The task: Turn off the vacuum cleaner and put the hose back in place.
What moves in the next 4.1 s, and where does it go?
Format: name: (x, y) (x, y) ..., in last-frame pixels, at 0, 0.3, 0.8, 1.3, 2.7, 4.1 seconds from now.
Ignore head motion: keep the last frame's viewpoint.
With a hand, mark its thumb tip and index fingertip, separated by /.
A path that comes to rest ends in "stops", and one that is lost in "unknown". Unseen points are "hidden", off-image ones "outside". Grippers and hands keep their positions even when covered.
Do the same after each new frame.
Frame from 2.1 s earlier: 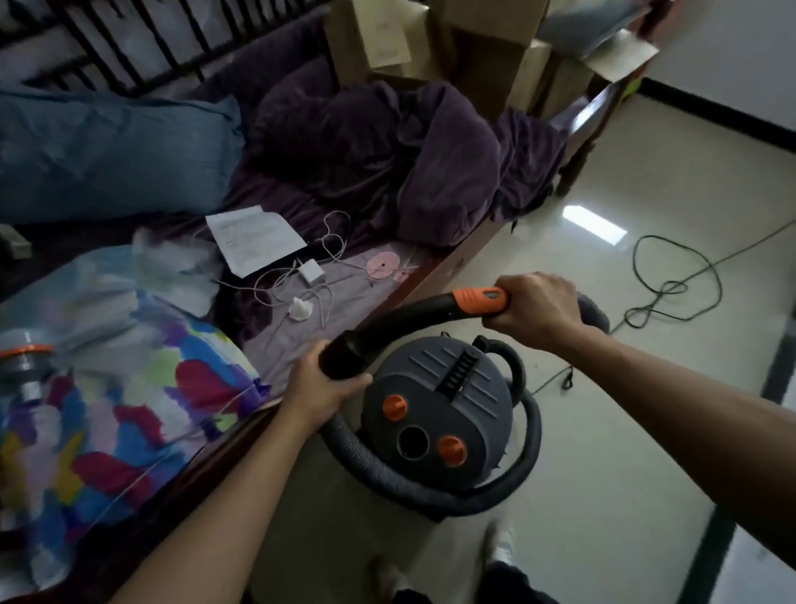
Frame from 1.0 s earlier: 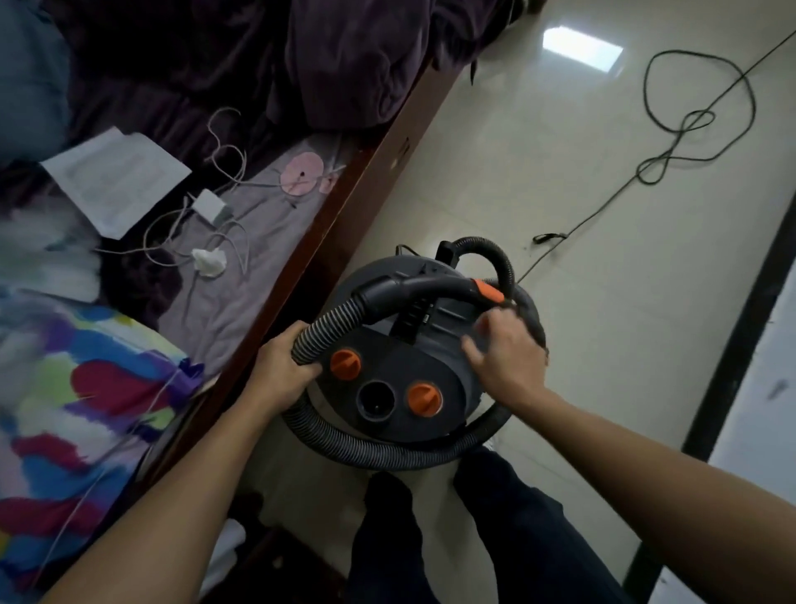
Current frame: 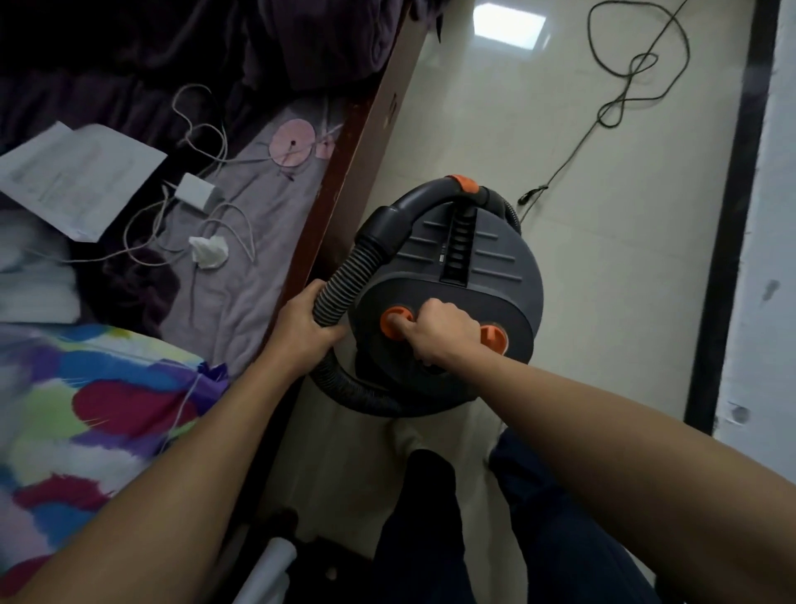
ribbed vacuum hose with black and orange handle: (361, 264) (356, 270) (399, 263) (441, 153) (553, 171) (474, 194)
left hand: (342, 327)/(342, 306) (340, 331)/(340, 311) (369, 319)/(376, 295) (392, 195)/(401, 158) (527, 142)/(491, 150) (454, 171)/(427, 183)
right hand: (391, 312)/(422, 332) (387, 315)/(412, 313) (461, 225)/(451, 167) (522, 175)/(528, 158) (589, 240)/(599, 239) (506, 223)/(505, 222)

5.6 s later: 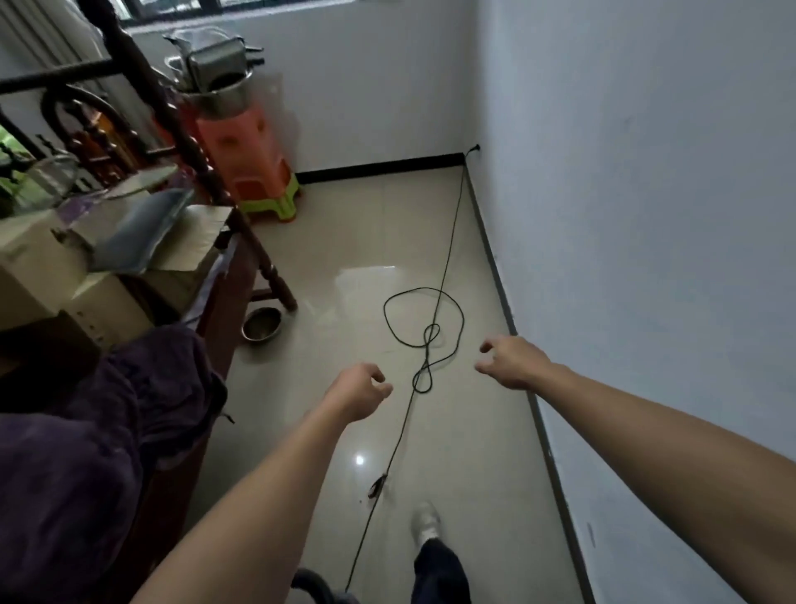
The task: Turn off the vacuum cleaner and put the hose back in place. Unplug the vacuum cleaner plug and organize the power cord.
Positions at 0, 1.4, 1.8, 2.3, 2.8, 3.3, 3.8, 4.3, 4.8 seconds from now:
black power cord with plug: (430, 336) (430, 336) (430, 336) (430, 336) (448, 150) (446, 164) (436, 121) (407, 101) (358, 61)
left hand: (391, 384)/(381, 382) (371, 119)/(370, 125) (378, 88)/(377, 93) (421, 84)/(421, 89) (433, 123)/(433, 127) (426, 138)/(425, 140) (444, 112)/(440, 117) (450, 63)/(449, 64) (422, 67)/(418, 71)
right hand: (476, 361)/(482, 347) (421, 112)/(430, 110) (424, 91)/(432, 95) (449, 105)/(447, 110) (465, 144)/(463, 141) (450, 156)/(447, 161) (432, 122)/(429, 127) (411, 126)/(408, 132) (390, 62)/(387, 70)

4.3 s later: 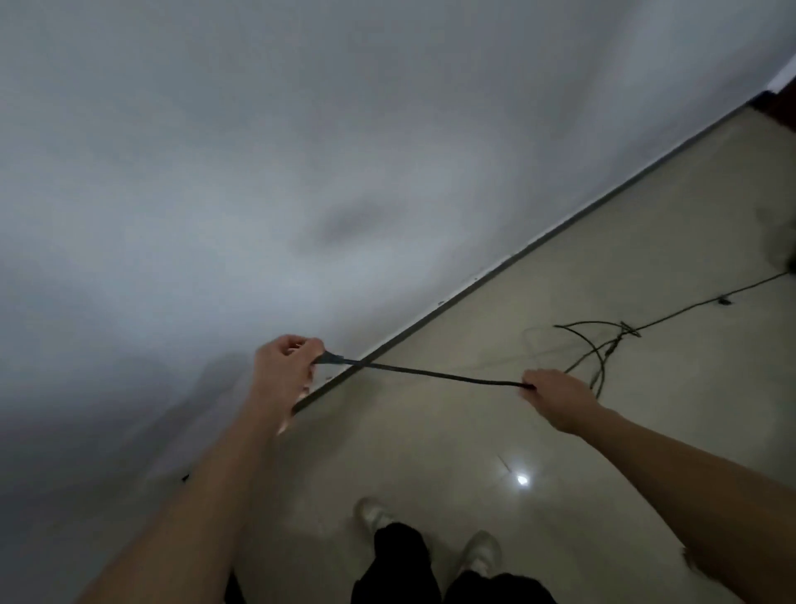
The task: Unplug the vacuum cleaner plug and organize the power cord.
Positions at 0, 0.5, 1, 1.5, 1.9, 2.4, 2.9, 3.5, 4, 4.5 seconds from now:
black power cord with plug: (547, 377) (744, 366) (659, 386) (701, 386) (693, 359) (711, 309) outside outside outside outside
left hand: (319, 350)/(321, 355) (491, 345)/(507, 352) (657, 334)/(654, 314) (487, 97)/(478, 127) (652, 202)/(645, 218) outside (792, 76)/(777, 96) outside outside outside
right hand: (521, 386)/(526, 392) (652, 379)/(653, 392) outside outside outside outside outside outside outside outside

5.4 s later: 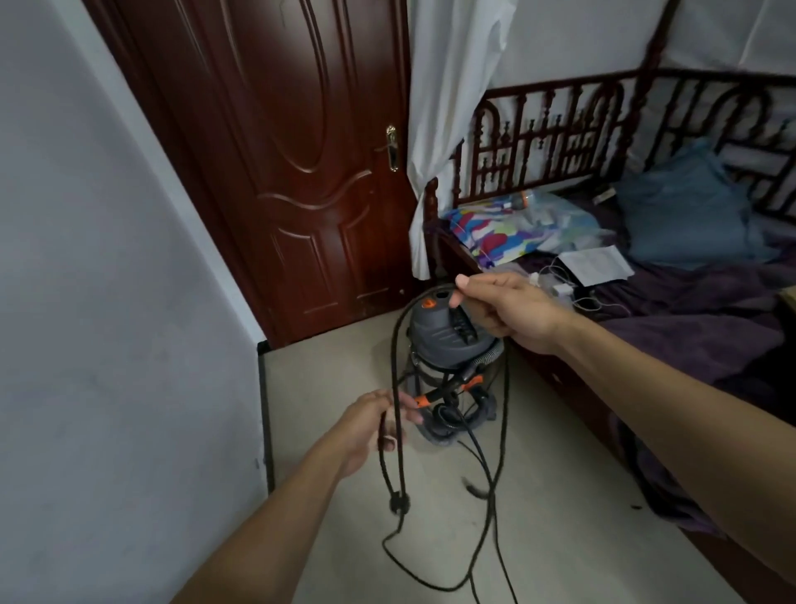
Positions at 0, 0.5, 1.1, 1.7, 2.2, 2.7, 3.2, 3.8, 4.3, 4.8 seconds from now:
black power cord with plug: (399, 430) (352, 301) (307, 306) (328, 248) (312, 214) (334, 209) (360, 203) (415, 204) (412, 214) (401, 231)
left hand: (393, 397)/(414, 409) (265, 283)/(256, 306) (316, 277)/(318, 279) (307, 230)/(305, 236) (327, 198)/(331, 203) (332, 172)/(326, 172) (381, 182)/(375, 185) (416, 175)/(410, 174) (422, 206)/(416, 210) (417, 244)/(414, 237)
right hand: (458, 280)/(454, 305) (534, 368)/(541, 366) (356, 287)/(361, 288) (466, 275)/(473, 291) (364, 200)/(360, 204) (413, 239)/(415, 241) (407, 232)/(416, 233) (420, 298)/(420, 306) (388, 255)/(387, 261) (407, 277)/(439, 276)

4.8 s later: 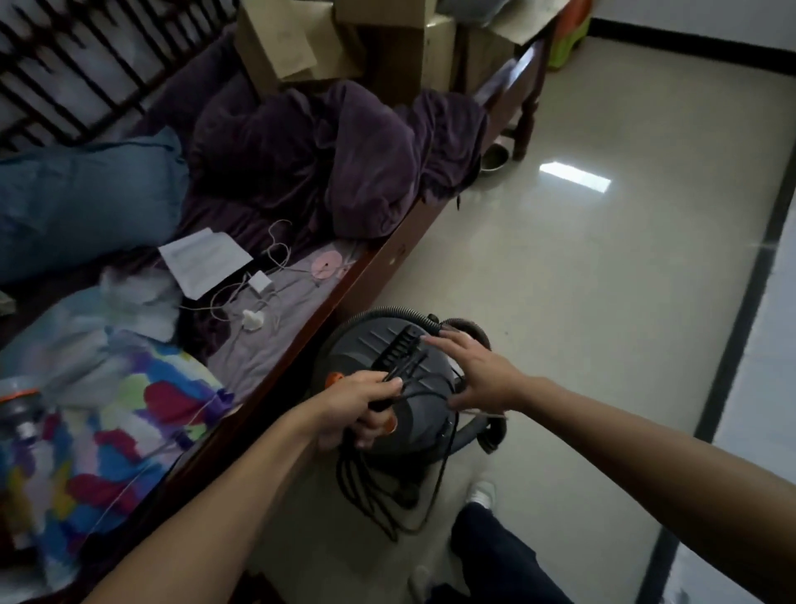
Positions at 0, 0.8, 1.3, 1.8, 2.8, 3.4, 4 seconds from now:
grey canister vacuum cleaner: (396, 380) (396, 380) (391, 386) (485, 334) (580, 169) (623, 96) (630, 44)
ribbed vacuum hose with black and orange handle: (417, 319) (417, 319) (424, 317) (520, 271) (601, 113) (632, 45) (609, 3)
black power cord with plug: (371, 455) (380, 356) (394, 358) (499, 300) (609, 119) (651, 42) outside
left hand: (403, 382)/(390, 395) (330, 351)/(331, 345) (364, 340)/(358, 351) (470, 284)/(455, 290) (580, 110)/(566, 127) (629, 30)/(613, 52) outside/(620, 8)
right hand: (446, 403)/(422, 337) (416, 386)/(419, 392) (414, 379)/(427, 387) (524, 320)/(521, 335) (642, 123)/(632, 143) (683, 44)/(676, 62) outside

